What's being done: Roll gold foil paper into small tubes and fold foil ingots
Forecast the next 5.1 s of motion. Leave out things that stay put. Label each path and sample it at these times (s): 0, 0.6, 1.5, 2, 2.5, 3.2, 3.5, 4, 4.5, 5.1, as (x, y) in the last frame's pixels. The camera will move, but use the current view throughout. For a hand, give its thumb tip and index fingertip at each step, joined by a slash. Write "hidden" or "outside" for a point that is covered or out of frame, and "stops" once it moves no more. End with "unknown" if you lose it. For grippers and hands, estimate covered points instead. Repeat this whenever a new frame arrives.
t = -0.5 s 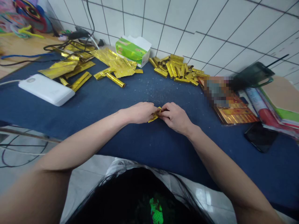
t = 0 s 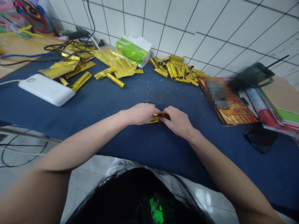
folded gold foil paper: (156, 118) (157, 116) (159, 117) (158, 117) (156, 118) (155, 119) (155, 119) (156, 118) (160, 111) (163, 108)
left hand: (156, 118)/(161, 117) (157, 119)/(159, 119) (156, 118)/(157, 120) (152, 119)/(155, 122) (153, 117)/(157, 117) (152, 116)/(150, 117) (153, 118)/(151, 118) (153, 116)/(152, 118) (159, 112)/(159, 114) (161, 106)/(162, 107)
right hand: (160, 118)/(163, 118) (162, 118)/(160, 120) (160, 120)/(160, 123) (160, 120)/(159, 122) (161, 118)/(160, 120) (161, 122)/(159, 124) (160, 122)/(159, 124) (159, 119)/(160, 120) (163, 111)/(167, 108) (168, 112)/(171, 106)

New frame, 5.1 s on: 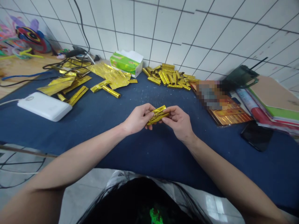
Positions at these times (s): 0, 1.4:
left hand: (156, 113)/(156, 114) (155, 113)/(152, 119)

